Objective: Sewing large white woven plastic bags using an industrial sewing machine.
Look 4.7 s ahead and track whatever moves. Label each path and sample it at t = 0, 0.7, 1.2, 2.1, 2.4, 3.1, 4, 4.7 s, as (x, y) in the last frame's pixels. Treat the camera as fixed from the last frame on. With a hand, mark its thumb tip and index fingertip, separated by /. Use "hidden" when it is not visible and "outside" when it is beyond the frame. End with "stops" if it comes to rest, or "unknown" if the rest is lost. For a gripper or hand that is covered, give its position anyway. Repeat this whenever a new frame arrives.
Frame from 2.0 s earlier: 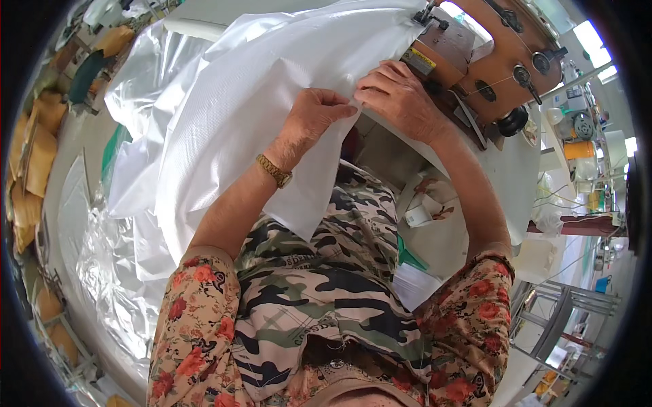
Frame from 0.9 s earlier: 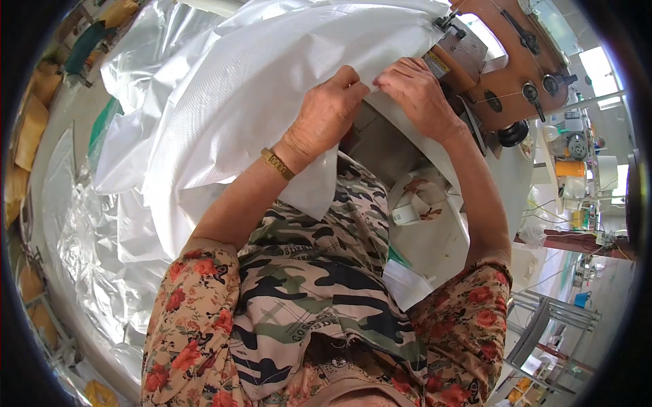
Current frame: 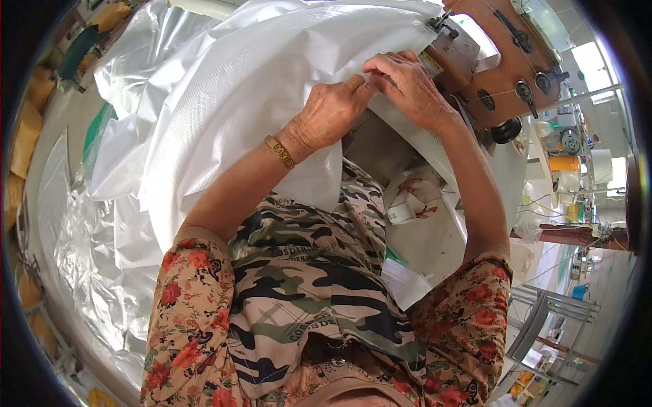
large white woven plastic bag: (239, 102) (254, 89) (271, 61) (284, 55) (286, 53) (285, 48) (266, 76) (271, 81)
left hand: (357, 104)/(373, 88) (362, 109)/(364, 106) (369, 90)/(375, 88) (401, 55)/(409, 45) (398, 49)/(407, 41) (414, 40)/(416, 39) (284, 156)/(285, 149) (238, 114)/(248, 111)
right hand: (376, 78)/(371, 70) (403, 57)/(403, 70) (404, 53)/(397, 70) (413, 68)/(423, 44) (413, 64)/(423, 41) (418, 58)/(423, 37) (381, 172)/(384, 166) (328, 170)/(335, 149)

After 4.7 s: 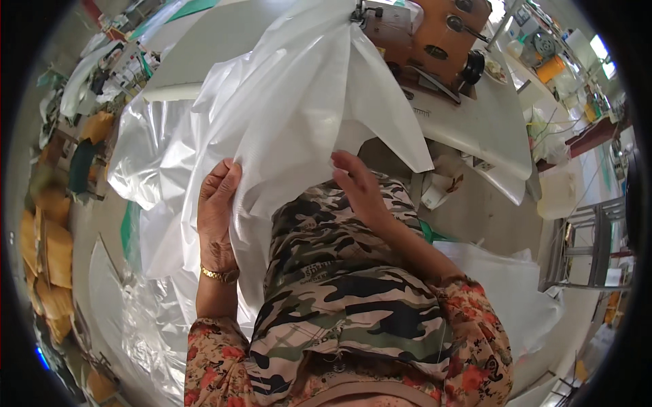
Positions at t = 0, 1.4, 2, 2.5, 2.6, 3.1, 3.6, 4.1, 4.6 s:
large white woven plastic bag: (250, 132) (243, 139) (220, 157) (222, 165) (222, 166) (228, 150) (234, 129) (239, 146) (236, 171)
left hand: (237, 167)/(243, 161) (311, 147)/(313, 154) (326, 166)/(334, 158) (302, 154)/(314, 152) (292, 145)/(298, 152) (276, 51)/(272, 61) (286, 185)/(294, 170) (307, 194)/(311, 174) (361, 221)/(357, 192)
right hand: (331, 182)/(331, 162) (422, 150)/(425, 147) (327, 155)/(327, 145) (328, 192)/(308, 172) (334, 168)/(323, 141) (218, 130)/(208, 119) (259, 181)/(251, 174) (320, 154)/(315, 162) (325, 154)/(321, 158)

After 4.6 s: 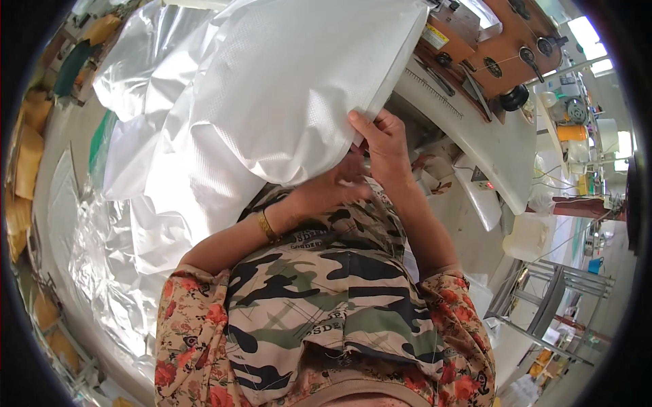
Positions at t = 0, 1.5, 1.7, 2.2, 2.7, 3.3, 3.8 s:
large white woven plastic bag: (244, 97) (234, 111) (230, 112) (226, 119) stops
left hand: (364, 196)/(365, 163) (333, 116)/(340, 124) (333, 119)/(337, 133) (334, 118)/(329, 144) (328, 108)/(311, 151) stops
right hand: (354, 112)/(344, 115) (359, 120)/(355, 109) (355, 119)/(344, 107) (356, 124)/(343, 111) (365, 130)/(352, 121) (346, 138)/(349, 123) (350, 135)/(352, 121)

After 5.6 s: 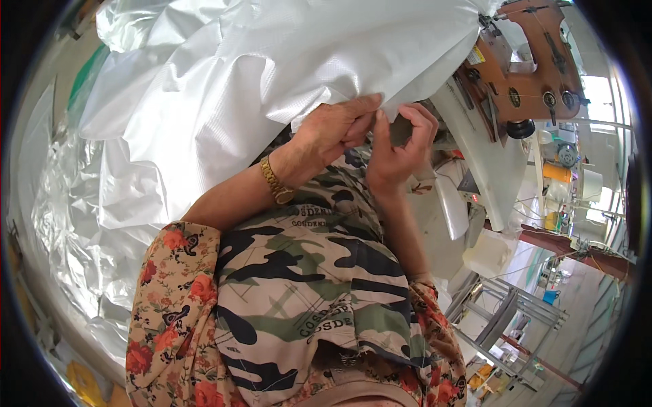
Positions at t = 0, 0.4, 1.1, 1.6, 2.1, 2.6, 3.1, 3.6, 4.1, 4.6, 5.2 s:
large white woven plastic bag: (255, 66) (255, 67) (256, 68) (252, 72) (248, 71) (244, 73) (262, 67) (296, 34) (288, 39) (299, 28) outside
left hand: (376, 95)/(360, 123) (376, 101)/(358, 129) (378, 101)/(363, 132) (377, 99)/(361, 131) (381, 105)/(374, 127) (375, 103)/(369, 130) (379, 128)/(389, 174) (363, 116)/(381, 98) (357, 123)/(369, 112) (365, 133)/(373, 124) (384, 106)/(381, 108)
right hand: (383, 114)/(400, 109) (385, 122)/(390, 119) (384, 130)/(387, 119) (394, 118)/(391, 107) (396, 119)/(393, 111) (392, 108)/(387, 100) (378, 122)/(377, 107) (379, 127)/(387, 117) (416, 84)/(412, 74) (409, 85)/(413, 83) (454, 37)/(445, 29)

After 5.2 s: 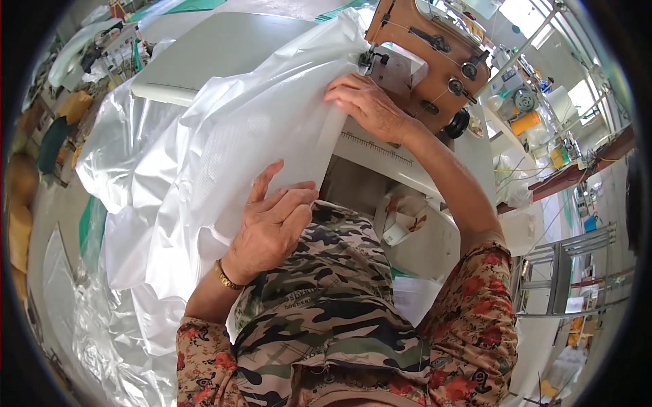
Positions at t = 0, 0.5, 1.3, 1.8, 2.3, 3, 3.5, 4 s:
large white woven plastic bag: (224, 153) (221, 153) (214, 164) (211, 162) (211, 158) (208, 152) (210, 138) (210, 145)
left hand: (302, 210)/(300, 214) (297, 218)/(290, 221) (294, 217)/(285, 221) (290, 206)/(287, 215) (283, 185)/(286, 181) (270, 167)/(262, 172) (260, 158)/(249, 162) (264, 172)/(257, 172)
right hand: (339, 105)/(331, 100) (338, 106)/(333, 104) (315, 161)/(313, 155) (313, 165)/(320, 160) (319, 139)/(327, 131) (341, 98)/(345, 92) (341, 90)/(352, 84) (342, 90)/(352, 78)

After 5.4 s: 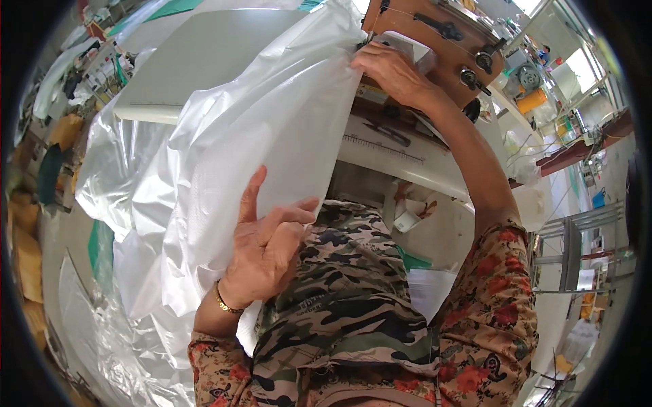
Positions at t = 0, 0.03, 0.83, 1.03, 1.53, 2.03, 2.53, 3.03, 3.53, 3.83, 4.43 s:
large white woven plastic bag: (224, 163) (225, 162) (230, 161) (231, 160) (226, 169) (227, 169) (228, 170) (238, 157) (244, 150) (246, 146) (239, 154)
left hand: (293, 226)/(299, 237) (292, 225)/(297, 236) (301, 225)/(305, 228) (307, 228)/(311, 232) (304, 229)/(309, 231) (302, 229)/(309, 230) (312, 225)/(317, 226) (308, 225)/(311, 229) (301, 216)/(305, 222) (301, 193)/(304, 198) (329, 158)/(333, 158)
right hand: (367, 67)/(358, 64) (366, 67)/(358, 65) (355, 69)/(356, 68) (352, 70)/(355, 67) (351, 91)/(349, 86) (346, 104)/(348, 104) (345, 107)/(363, 95) (344, 89)/(335, 98) (341, 84)/(334, 99) (340, 74)/(333, 88) (348, 83)/(335, 96)

